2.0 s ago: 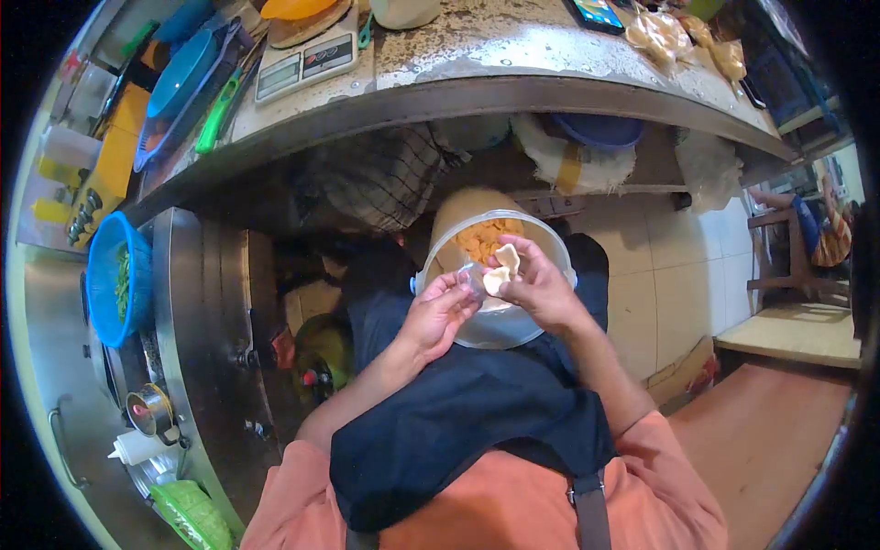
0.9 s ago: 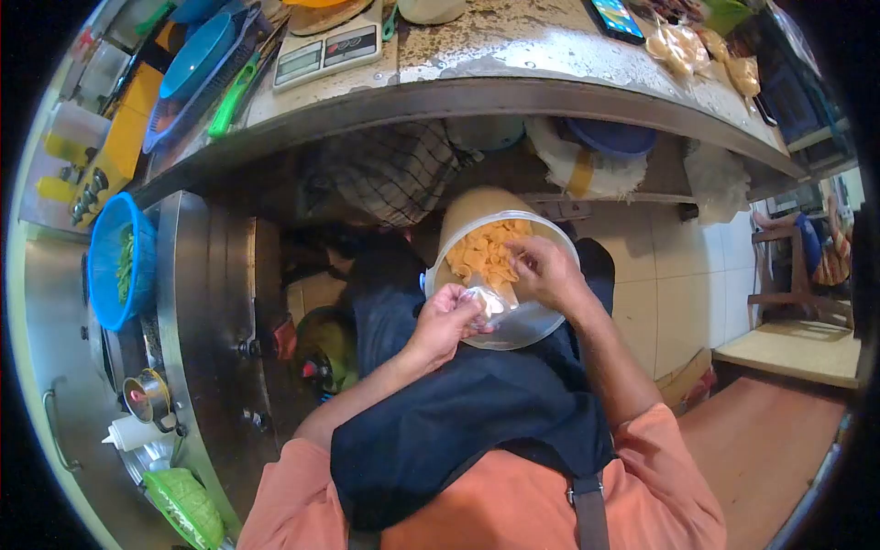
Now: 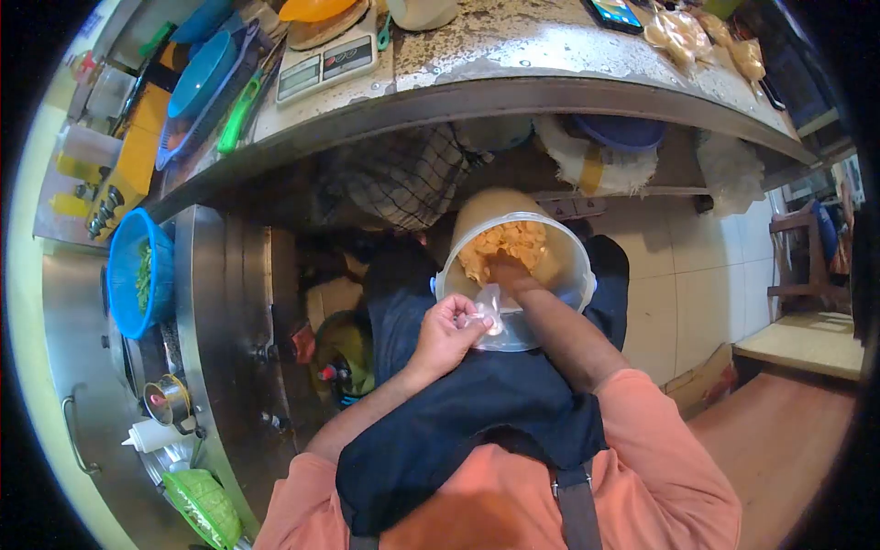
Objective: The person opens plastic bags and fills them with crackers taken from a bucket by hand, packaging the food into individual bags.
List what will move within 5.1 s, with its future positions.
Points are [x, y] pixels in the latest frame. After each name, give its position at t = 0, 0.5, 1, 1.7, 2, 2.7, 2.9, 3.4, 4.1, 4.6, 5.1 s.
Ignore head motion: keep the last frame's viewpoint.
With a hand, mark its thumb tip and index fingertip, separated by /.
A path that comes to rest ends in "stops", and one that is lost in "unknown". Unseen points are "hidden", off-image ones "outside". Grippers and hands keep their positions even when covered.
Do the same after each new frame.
small clear plastic bag: [487, 315] [495, 296] [491, 284] [494, 291] [497, 293] [498, 305] [502, 305] [498, 313] [497, 304] [497, 311] [500, 316]
handful of pale crackers: [492, 324] [499, 293] hidden hidden hidden hidden hidden hidden hidden hidden hidden
handful of pale crackers: hidden [535, 251] [523, 275] [521, 280] [517, 286] [502, 300] [504, 298] [507, 303] [525, 295] hidden hidden
left hand: [487, 321]/[476, 316] [480, 287]/[480, 285] [477, 277]/[483, 274] [496, 296]/[492, 282] [492, 292]/[492, 280] [492, 298]/[492, 285] [498, 300]/[497, 283] [489, 304]/[494, 286] [489, 289]/[492, 288] [491, 288]/[491, 286] [493, 296]/[495, 297]
right hand: [492, 281]/[486, 262] [534, 244]/[524, 241] [512, 283]/[515, 275] [509, 293]/[513, 288] [513, 299]/[515, 292] [526, 309]/[526, 307] [529, 304]/[524, 296] [522, 314]/[519, 303] [527, 302]/[516, 274] [515, 313]/[505, 287] [516, 310]/[512, 295]

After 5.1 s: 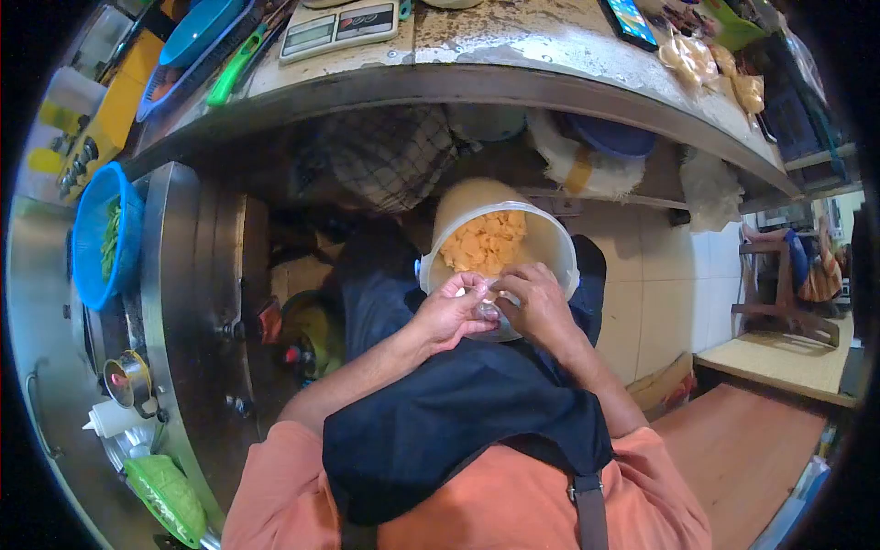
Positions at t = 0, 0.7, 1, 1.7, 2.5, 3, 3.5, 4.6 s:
small clear plastic bag: [487, 305] [489, 315] [473, 315] [482, 300] [485, 301] [467, 314] [466, 313] [492, 268]
left hand: [480, 284]/[482, 285] [468, 305]/[491, 292] [500, 539]/[634, 449] [654, 456]/[653, 517] [513, 314]/[503, 244] [458, 304]/[454, 293] [458, 300]/[443, 284] [482, 273]/[469, 248]
right hand: [503, 300]/[500, 285] [503, 316]/[495, 300] [493, 319]/[484, 304] [508, 304]/[498, 289] [515, 309]/[502, 295] [484, 223]/[497, 201] [489, 255]/[488, 242] [533, 263]/[528, 250]

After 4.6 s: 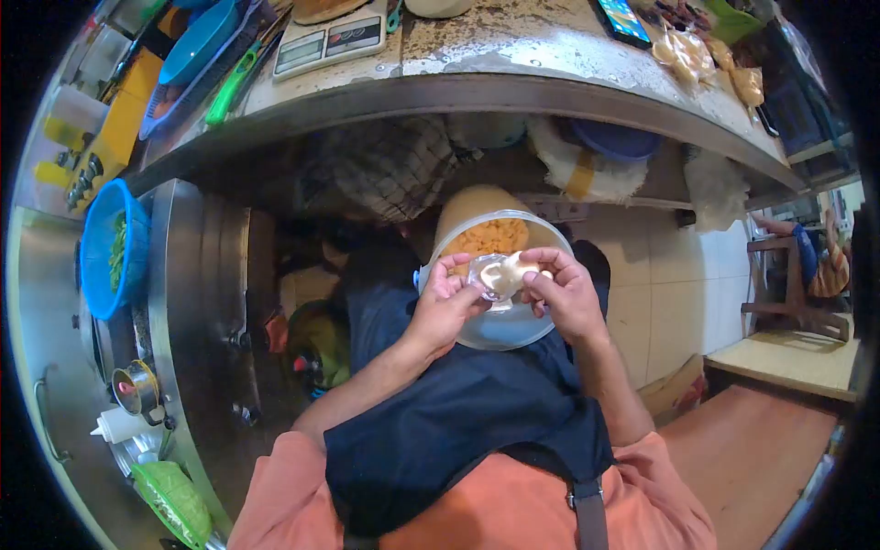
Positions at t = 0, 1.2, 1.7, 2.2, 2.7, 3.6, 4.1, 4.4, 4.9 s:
small clear plastic bag: [490, 278] [473, 317] [470, 308] [474, 278] [488, 266] [481, 271] stops
handful of pale crackers: [509, 272] [475, 313] [475, 302] hidden hidden hidden hidden hidden hidden
handful of pale crackers: hidden hidden hidden [514, 262] [518, 285] [518, 273] [512, 277] [504, 281] [491, 278]
left hand: [479, 283]/[467, 257] [464, 308]/[459, 295] [464, 296]/[451, 304] [467, 278]/[465, 292] [484, 278]/[484, 280] [482, 284]/[482, 286] stops
right hand: [529, 272]/[524, 258] [486, 251]/[497, 222] [481, 278]/[485, 259] [520, 235]/[507, 238] [526, 254]/[501, 250] [509, 284]/[508, 255] [508, 290]/[506, 252] [502, 288]/[502, 246] [506, 281]/[505, 246]

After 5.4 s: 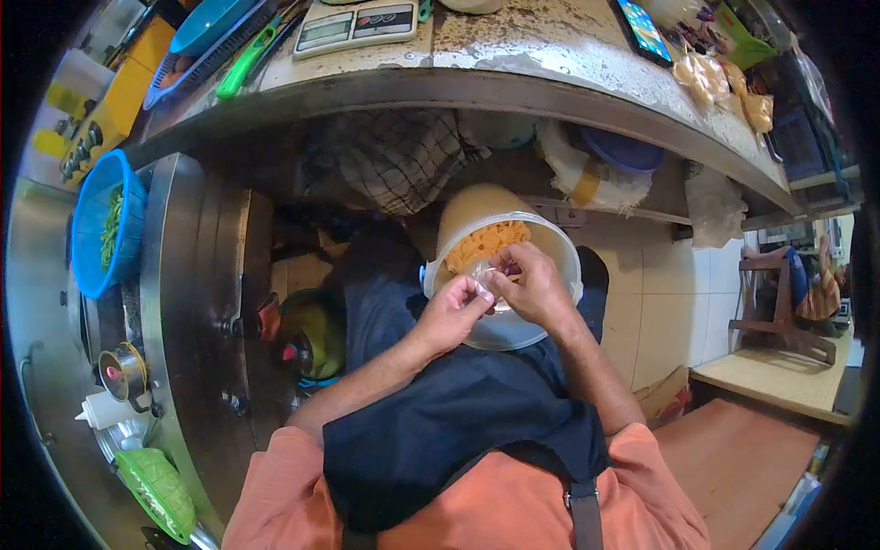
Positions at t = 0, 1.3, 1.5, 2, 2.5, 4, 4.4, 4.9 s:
small clear plastic bag: [483, 279] [480, 284] [478, 300] [477, 321] [475, 320] [484, 282] [477, 280] [470, 281]
single pale cracker: hidden [537, 293] [585, 517] hidden hidden hidden hidden hidden
handful of pale crackers: hidden hidden hidden hidden hidden [515, 266] [520, 247] [526, 265]
left hand: [490, 294]/[489, 298] [473, 296]/[475, 307] [452, 310]/[447, 317] [467, 319]/[464, 316] [456, 311]/[447, 306] [474, 283]/[472, 284] [471, 280]/[470, 280] [457, 288]/[455, 285]
right hand: [496, 275]/[500, 264] [557, 304]/[570, 268] [652, 546]/[640, 547] [487, 326]/[484, 295] [489, 283]/[495, 253] [531, 245]/[518, 238] [526, 238]/[522, 224] [532, 250]/[530, 241]

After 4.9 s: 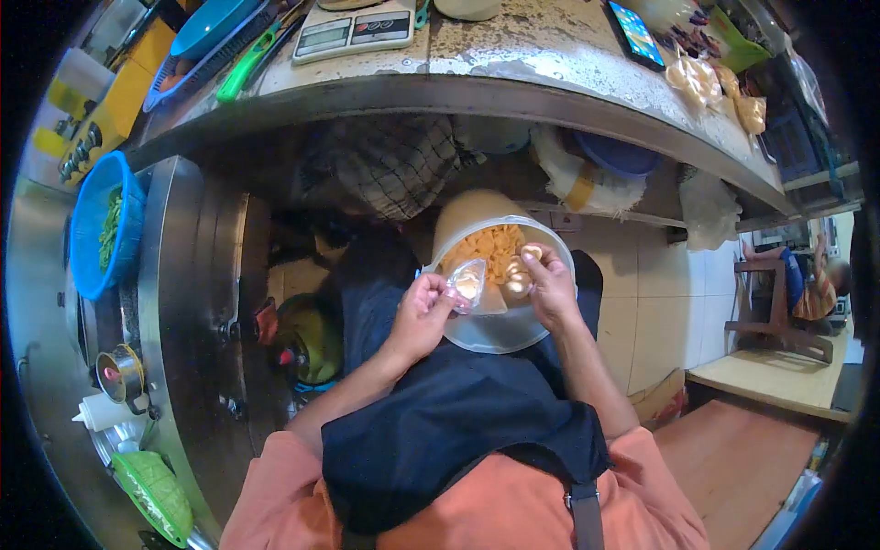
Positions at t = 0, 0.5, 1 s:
small clear plastic bag: [466, 285] [448, 294] [449, 294]
left hand: [453, 291]/[451, 289] [428, 310]/[427, 310] [429, 309]/[427, 309]

